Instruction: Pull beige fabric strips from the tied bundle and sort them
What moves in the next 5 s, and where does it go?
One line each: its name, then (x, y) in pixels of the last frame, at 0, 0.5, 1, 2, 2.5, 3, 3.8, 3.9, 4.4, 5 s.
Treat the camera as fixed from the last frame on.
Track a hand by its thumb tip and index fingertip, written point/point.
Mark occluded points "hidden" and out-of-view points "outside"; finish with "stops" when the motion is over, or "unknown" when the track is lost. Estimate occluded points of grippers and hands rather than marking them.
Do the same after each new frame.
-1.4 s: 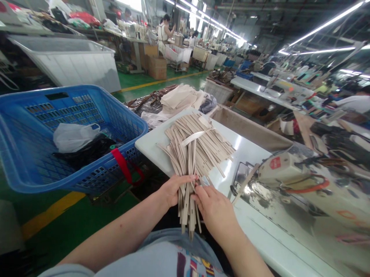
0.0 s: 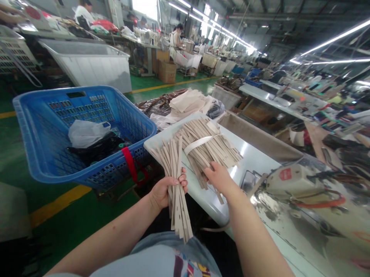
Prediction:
bunch of beige fabric strips: (176, 185) (187, 191) (187, 193) (191, 196) stops
left hand: (178, 183)/(183, 171) (196, 185)/(196, 179) (196, 191)/(197, 184) (200, 192)/(202, 190) (200, 192)/(201, 187) (200, 193)/(203, 189) stops
right hand: (206, 170)/(205, 172) (214, 189)/(216, 195) (207, 199)/(203, 196) (205, 204)/(203, 206) (207, 198)/(203, 193) (209, 196)/(207, 198) (204, 198)/(201, 194) (206, 197)/(202, 194) (208, 197)/(207, 196) (201, 200)/(201, 198)

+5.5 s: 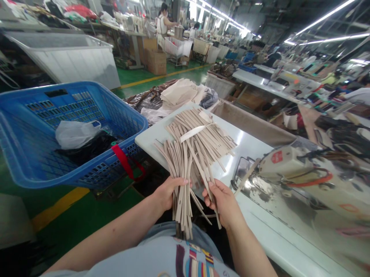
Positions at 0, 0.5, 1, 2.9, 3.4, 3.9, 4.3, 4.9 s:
bunch of beige fabric strips: (182, 186) (177, 185) (176, 181) hidden hidden hidden hidden hidden
left hand: (188, 182)/(189, 180) (179, 193)/(185, 180) (182, 182)/(185, 171) unknown
right hand: (208, 180)/(206, 187) (203, 175)/(207, 178) (207, 177)/(205, 178) unknown

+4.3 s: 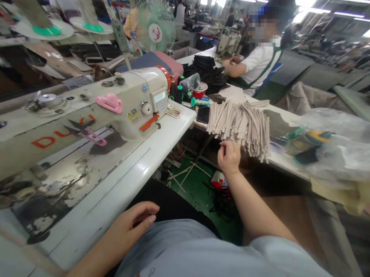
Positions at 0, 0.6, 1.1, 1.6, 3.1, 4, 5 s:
left hand: (155, 216)/(160, 210) outside outside outside unknown
right hand: (223, 148)/(219, 145) (125, 198)/(113, 205) outside outside unknown

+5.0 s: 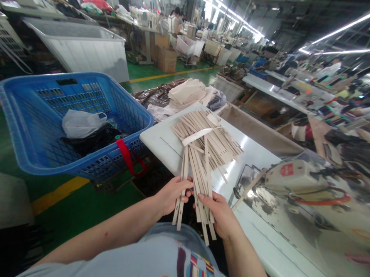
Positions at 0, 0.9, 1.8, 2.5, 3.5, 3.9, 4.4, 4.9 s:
bunch of beige fabric strips: (198, 186) (194, 186) (195, 186) (195, 188) (189, 189) (182, 190) (175, 188) (180, 181)
left hand: (195, 185)/(193, 184) (202, 189)/(196, 189) (202, 188)/(198, 189) (198, 186)/(199, 186) (206, 187)/(202, 183) (196, 186)/(196, 186) (184, 199)/(189, 194) (190, 169)/(193, 165)
right hand: (198, 193)/(195, 192) (196, 200)/(194, 194) (201, 194)/(197, 197) (205, 193)/(201, 201) (192, 203)/(194, 220) (220, 177)/(223, 173) (210, 162)/(213, 155) (202, 168)/(202, 171)

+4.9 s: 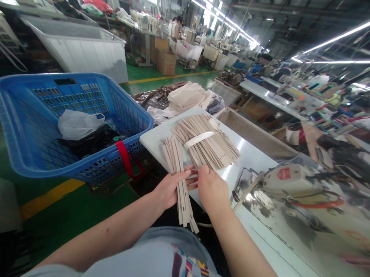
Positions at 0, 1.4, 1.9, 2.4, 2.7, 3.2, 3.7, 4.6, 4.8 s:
bunch of beige fabric strips: hidden hidden hidden hidden hidden hidden (216, 154) (212, 191) (210, 194)

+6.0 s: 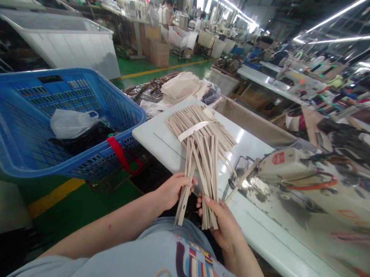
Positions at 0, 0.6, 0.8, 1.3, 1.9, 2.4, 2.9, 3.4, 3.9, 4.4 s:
left hand: (193, 185)/(196, 182) (207, 187)/(201, 184) (206, 186)/(201, 183) (196, 187)/(197, 184) (206, 186)/(200, 184) (198, 186)/(198, 184) (206, 189)/(201, 188) (202, 190)/(201, 188) stops

